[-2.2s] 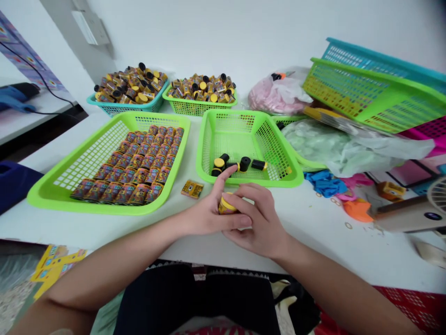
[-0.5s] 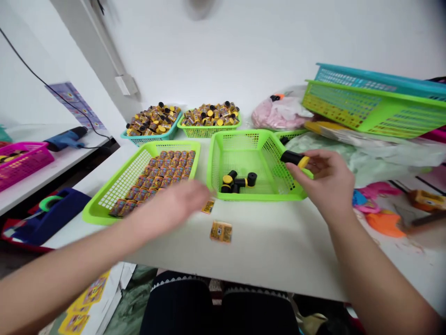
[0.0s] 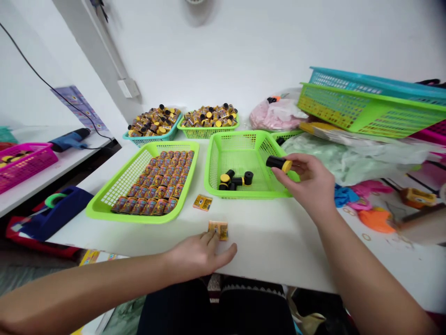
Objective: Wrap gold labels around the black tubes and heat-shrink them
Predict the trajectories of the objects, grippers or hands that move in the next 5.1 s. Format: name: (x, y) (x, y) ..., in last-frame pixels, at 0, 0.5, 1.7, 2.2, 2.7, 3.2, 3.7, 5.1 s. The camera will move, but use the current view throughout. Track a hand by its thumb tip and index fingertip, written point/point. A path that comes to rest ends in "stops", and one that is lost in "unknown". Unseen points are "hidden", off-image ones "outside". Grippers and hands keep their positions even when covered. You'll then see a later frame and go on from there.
black tube with yellow cap: (282, 161) (276, 166) (272, 168) (252, 182) (263, 179) (262, 197) (257, 208) (237, 208)
gold label sleeve: hidden (236, 209) hidden (250, 228) (252, 232) (240, 208) (236, 209) (232, 208)

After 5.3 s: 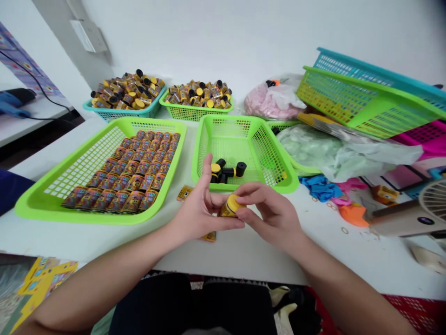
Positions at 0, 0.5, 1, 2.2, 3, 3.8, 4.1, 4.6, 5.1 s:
black tube with yellow cap: (231, 207) (230, 204) (220, 217) (124, 149) hidden hidden hidden hidden hidden
black tube with yellow cap: hidden hidden hidden hidden (233, 156) (245, 175) (246, 179) (251, 179) (260, 185)
gold label sleeve: (228, 210) (227, 208) (216, 221) hidden hidden hidden hidden hidden hidden
gold label sleeve: hidden hidden hidden hidden hidden (209, 230) (209, 225) (217, 210) (236, 192)
left hand: (246, 223)/(202, 158) (240, 218)/(212, 163) (240, 234)/(227, 173) (137, 144)/(139, 145) (139, 114)/(145, 115) (196, 270)/(211, 253) (186, 237)/(195, 246) (212, 214)/(216, 217) (232, 190)/(233, 205)
right hand: (240, 211)/(242, 207) (227, 224)/(227, 201) (220, 236)/(215, 212) (222, 177)/(220, 161) (232, 158)/(230, 153) (253, 185)/(251, 179) (251, 187)/(250, 181) (254, 187)/(258, 177) (268, 180)/(259, 174)

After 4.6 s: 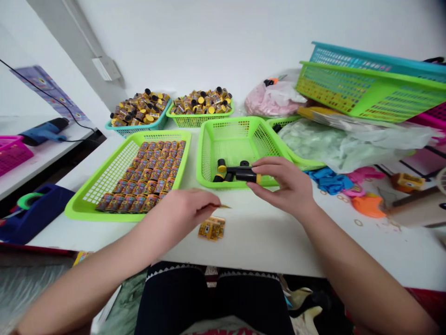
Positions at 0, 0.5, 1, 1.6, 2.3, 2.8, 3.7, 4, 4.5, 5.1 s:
black tube with yellow cap: (248, 176) (256, 180) (240, 190) (233, 192) (204, 197) (147, 194) hidden hidden hidden hidden
black tube with yellow cap: hidden hidden hidden hidden hidden (244, 168) (246, 184) (254, 177) (275, 164) (268, 167)
gold label sleeve: (220, 206) (237, 188) (228, 193) (232, 198) (201, 201) (147, 197) hidden hidden hidden hidden
gold label sleeve: hidden hidden hidden hidden hidden hidden hidden (204, 250) (219, 238) (237, 184)
small stack of gold labels: (212, 229) (212, 229) (212, 229) (212, 229) (212, 229) (212, 229) (214, 230) (219, 243) stops
left hand: (216, 209)/(220, 212) (232, 186)/(236, 201) (238, 203)/(240, 176) (235, 205)/(216, 157) (210, 203)/(208, 191) (156, 192)/(152, 191) (222, 267)/(223, 242) (204, 279)/(221, 263) (203, 246)/(219, 239) (236, 188)/(228, 155)
right hand: (252, 183)/(253, 173) (262, 176)/(255, 170) (240, 202)/(237, 182) (233, 210)/(232, 189) (238, 184)/(238, 165) (248, 179)/(243, 172) (248, 196)/(241, 178) (258, 183)/(253, 164) (286, 152)/(273, 144) (285, 160)/(271, 151)

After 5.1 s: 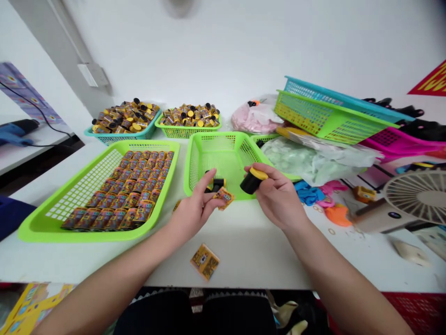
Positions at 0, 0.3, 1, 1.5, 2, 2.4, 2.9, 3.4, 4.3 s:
black tube with yellow cap: (253, 181) (234, 195) (222, 216) (211, 219) (208, 218) (208, 223) (113, 209) (123, 212) (145, 210)
black tube with yellow cap: hidden hidden hidden hidden hidden hidden hidden (224, 175) (238, 183)
gold label sleeve: (224, 197) (222, 206) (217, 224) (210, 225) (181, 222) (153, 219) (111, 215) (124, 214) (145, 210)
small stack of gold labels: (205, 262) (205, 262) (205, 262) (205, 262) (205, 262) (205, 262) (205, 262) (205, 262) (197, 246)
left hand: (223, 201)/(216, 168) (217, 208)/(200, 171) (221, 218)/(201, 168) (232, 231)/(218, 181) (224, 223)/(203, 178) (227, 238)/(216, 178) (135, 213)/(128, 201) (134, 208)/(139, 203) (186, 263)/(198, 246)
right hand: (267, 174)/(255, 165) (243, 187)/(250, 193) (234, 210)/(227, 211) (214, 233)/(207, 211) (212, 231)/(202, 219) (216, 237)/(204, 234) (210, 185)/(208, 177) (224, 181)/(223, 176) (239, 191)/(244, 179)

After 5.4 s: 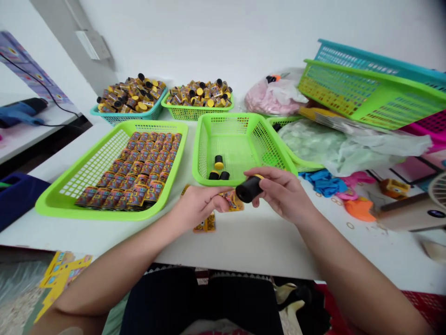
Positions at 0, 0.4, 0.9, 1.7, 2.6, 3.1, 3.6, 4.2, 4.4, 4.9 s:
black tube with yellow cap: (249, 188) (247, 190) (239, 193) (230, 198) (223, 206) (196, 202) (114, 194) hidden hidden hidden
black tube with yellow cap: hidden hidden hidden hidden hidden hidden (225, 170) (265, 153) (256, 159) (250, 173)
gold label sleeve: (233, 200) (230, 196) (223, 198) (224, 201) (222, 211) (194, 209) (114, 196) hidden hidden hidden
left hand: (225, 195)/(235, 196) (223, 194)/(235, 180) (236, 207)/(227, 159) (237, 209)/(237, 170) (243, 223)/(224, 165) (208, 208)/(196, 175) (123, 185)/(123, 179) (189, 234)/(201, 217) (203, 237)/(218, 224) (202, 223)/(217, 219)
right hand: (257, 182)/(247, 174) (255, 181)/(245, 175) (245, 201)/(241, 183) (224, 208)/(232, 199) (220, 223)/(219, 199) (221, 203)/(222, 167) (224, 178)/(227, 177) (270, 156)/(266, 144) (265, 159)/(260, 150) (257, 176)/(248, 162)

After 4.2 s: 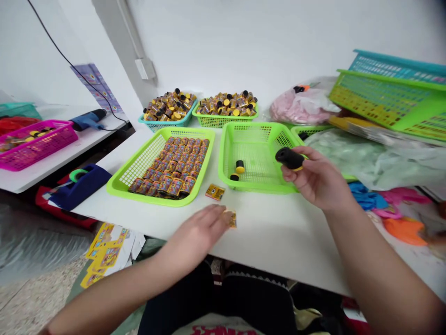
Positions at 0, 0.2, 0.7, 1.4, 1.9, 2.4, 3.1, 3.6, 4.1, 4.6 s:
black tube with yellow cap: (290, 159) (281, 164) (275, 176) (269, 185) (262, 191) (254, 195) (247, 195) (239, 195) (142, 174) (152, 185)
black tube with yellow cap: (240, 167) (240, 167) (240, 167) (240, 167) (240, 167) (240, 167) (240, 167) (240, 167) (242, 167) (276, 175)
gold label sleeve: hidden (225, 215) (233, 215) (253, 194) (251, 195) (246, 198) (244, 199) (237, 198) (141, 178) (152, 187)
left hand: (216, 224)/(226, 212) (225, 232)/(238, 223) (226, 217)/(240, 216) (252, 200)/(249, 167) (245, 199)/(253, 176) (253, 207)/(232, 156) (261, 207)/(229, 158) (254, 208)/(252, 168) (156, 175)/(147, 172) (161, 177)/(159, 175)
right hand: (295, 162)/(291, 151) (290, 164)/(285, 157) (282, 179)/(273, 166) (278, 180)/(269, 176) (267, 185)/(262, 185) (254, 202)/(250, 186) (248, 210)/(246, 189) (244, 217)/(244, 190) (243, 171)/(236, 169) (271, 188)/(267, 170)

